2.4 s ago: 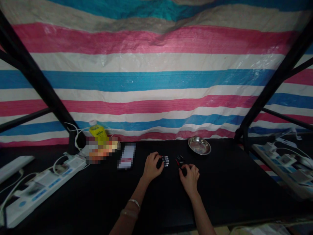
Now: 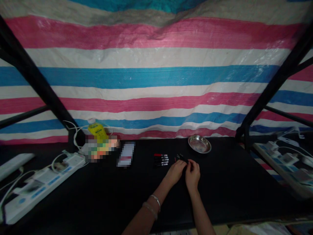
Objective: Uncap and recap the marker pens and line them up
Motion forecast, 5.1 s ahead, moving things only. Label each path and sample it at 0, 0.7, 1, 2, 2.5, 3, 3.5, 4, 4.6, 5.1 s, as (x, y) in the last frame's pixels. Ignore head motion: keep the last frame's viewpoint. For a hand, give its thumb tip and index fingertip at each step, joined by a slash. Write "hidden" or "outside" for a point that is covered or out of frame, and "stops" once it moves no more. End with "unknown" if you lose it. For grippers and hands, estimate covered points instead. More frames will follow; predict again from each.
black pen cap: (188, 161) (184, 161) (186, 161) (181, 164) (175, 160) (175, 162) (170, 162) hidden hidden hidden
left hand: (183, 167)/(189, 167) (180, 163)/(184, 162) (182, 165)/(186, 163) (164, 167)/(163, 166) (166, 167)/(165, 168) (165, 165)/(165, 163) (165, 166)/(167, 163) (163, 164)/(165, 161) (156, 163)/(157, 162) (152, 167)/(153, 165)
right hand: (190, 163)/(188, 161) (187, 163)/(185, 162) (189, 163)/(186, 162) (183, 162)/(183, 161) (176, 158)/(176, 159) (176, 160)/(177, 159) (170, 163)/(171, 162) (174, 163)/(176, 162) (173, 162)/(173, 163) (169, 165)/(169, 166)

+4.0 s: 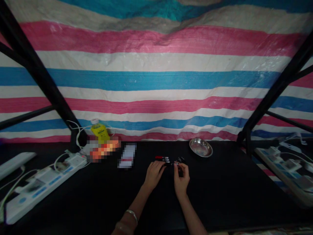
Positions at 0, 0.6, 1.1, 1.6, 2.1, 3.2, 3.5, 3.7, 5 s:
black marker pen: (168, 164) (165, 165) (164, 168) (160, 169) stops
left hand: (164, 166)/(166, 164) (157, 166)/(158, 165) (153, 169)/(154, 167) (154, 164)/(154, 162) (179, 169)/(182, 162) (181, 171)/(183, 159) (183, 171)/(184, 160) (181, 170)/(184, 164) (178, 167)/(178, 160)
right hand: (176, 166)/(178, 165) (174, 165)/(174, 166) (171, 168)/(170, 169) (187, 168)/(186, 163) (188, 168)/(189, 163) (192, 182)/(191, 180) (191, 181)/(190, 180) (190, 180)/(189, 178) (182, 163)/(182, 165)

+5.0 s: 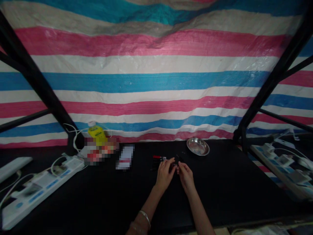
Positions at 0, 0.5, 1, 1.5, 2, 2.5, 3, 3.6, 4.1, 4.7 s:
black marker pen: (155, 169) (161, 167) (160, 167) (160, 167) (160, 168) (163, 166) (166, 166) (162, 168) stops
left hand: (175, 166)/(175, 159) (158, 167)/(157, 164) (158, 167)/(158, 165) (159, 168)/(159, 165) (159, 168)/(159, 166) (162, 168)/(161, 165) (165, 169)/(164, 167) (164, 170)/(162, 164) (163, 168)/(163, 167) (153, 166)/(153, 164)
right hand: (179, 163)/(179, 165) (180, 159)/(181, 160) (178, 162)/(179, 161) (177, 162)/(178, 161) (177, 162)/(178, 161) (176, 162)/(177, 161) (174, 162)/(174, 162) (178, 162)/(180, 160) (177, 162)/(178, 161) (172, 165)/(170, 164)

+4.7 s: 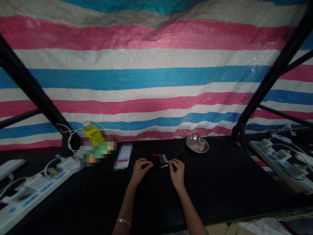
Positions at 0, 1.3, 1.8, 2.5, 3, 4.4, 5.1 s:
black pen cap: (182, 152) (182, 152) (182, 152) (181, 156) (180, 157) (174, 158) (172, 160)
left hand: (152, 164)/(152, 163) (154, 166)/(152, 163) (170, 160)/(174, 159) (178, 162)/(181, 158) (176, 160)/(179, 161) (169, 163)/(172, 159) (168, 162)/(170, 158)
right hand: (171, 163)/(169, 162) (179, 163)/(178, 159) (186, 158)/(180, 148) (184, 157)/(178, 153) (182, 157)/(179, 154) (177, 158)/(176, 158) (175, 161)/(174, 160)

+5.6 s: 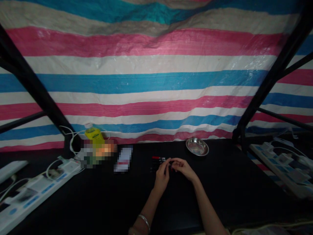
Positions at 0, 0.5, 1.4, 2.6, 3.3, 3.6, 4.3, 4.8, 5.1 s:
black marker pen: (156, 162) (161, 162) (161, 162) (176, 163) (175, 163) (172, 165) (168, 159) (166, 159) (163, 159)
black pen cap: (172, 163) (176, 162) (181, 158) (179, 155) (177, 154) hidden hidden hidden hidden
left hand: (168, 166)/(171, 160) (159, 163)/(160, 161) (157, 163)/(160, 163) (174, 170)/(176, 164) (173, 169)/(174, 164) (172, 168)/(172, 163) (163, 163)/(164, 162) (161, 161)/(163, 161) (157, 159)/(160, 163)
right hand: (172, 166)/(170, 161) (177, 160)/(174, 153) (183, 156)/(182, 148) (181, 155)/(181, 149) (179, 155)/(178, 152) (175, 158)/(175, 153) (177, 155)/(178, 154) (175, 156)/(175, 155) (172, 158)/(172, 158)

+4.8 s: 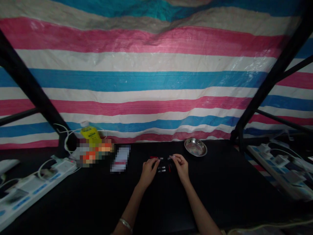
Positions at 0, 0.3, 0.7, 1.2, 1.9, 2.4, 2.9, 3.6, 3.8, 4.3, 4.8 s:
black marker pen: (164, 160) (161, 160) (158, 161) (156, 163) stops
red pen cap: (170, 168) (170, 168) (170, 168) (170, 168) (170, 168) (170, 168) (170, 168) (171, 164) (172, 163) (173, 161) (173, 161)
left hand: (159, 161)/(161, 162) (155, 160)/(157, 164) (151, 159)/(152, 164) (148, 162)/(149, 164) (148, 163)/(149, 166) (148, 162)/(149, 164) (148, 163)/(149, 164) (172, 168)/(173, 163) stops
right hand: (173, 157)/(173, 156) (170, 159)/(170, 159) (166, 162)/(166, 160) (165, 165)/(163, 162) (177, 160)/(176, 157) (174, 163)/(172, 161) (176, 162)/(174, 160) (180, 157)/(177, 156) (181, 157)/(179, 156) (175, 157)/(177, 159) (174, 158)/(176, 160)

